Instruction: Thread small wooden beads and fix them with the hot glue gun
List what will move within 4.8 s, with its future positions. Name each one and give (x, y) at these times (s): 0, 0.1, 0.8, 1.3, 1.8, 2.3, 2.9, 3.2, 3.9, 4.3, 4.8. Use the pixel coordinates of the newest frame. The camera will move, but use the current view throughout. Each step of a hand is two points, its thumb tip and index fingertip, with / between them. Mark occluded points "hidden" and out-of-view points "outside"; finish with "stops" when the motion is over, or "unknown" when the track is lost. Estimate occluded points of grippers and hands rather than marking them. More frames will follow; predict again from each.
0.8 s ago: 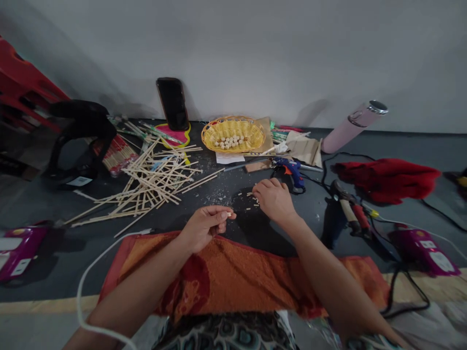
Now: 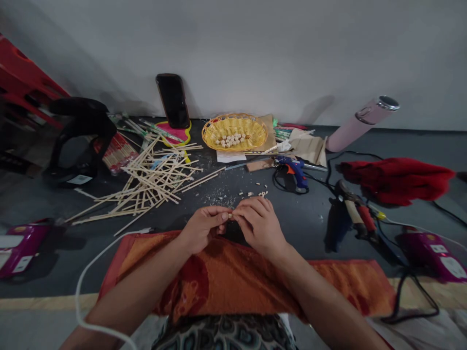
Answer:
left hand: (229, 215)/(231, 213) (228, 215)/(231, 212) (228, 216)/(231, 215) (229, 218)/(231, 217) (229, 219)/(232, 218) (231, 220)/(233, 219) (231, 222)/(232, 222) stops
right hand: (238, 216)/(234, 215) (238, 217)/(234, 213) (235, 221)/(232, 217) (236, 221)/(232, 219) (237, 222)/(233, 219) (239, 220)/(235, 218) (240, 222)/(234, 223) (239, 222)/(235, 224) (235, 226)/(232, 221) stops

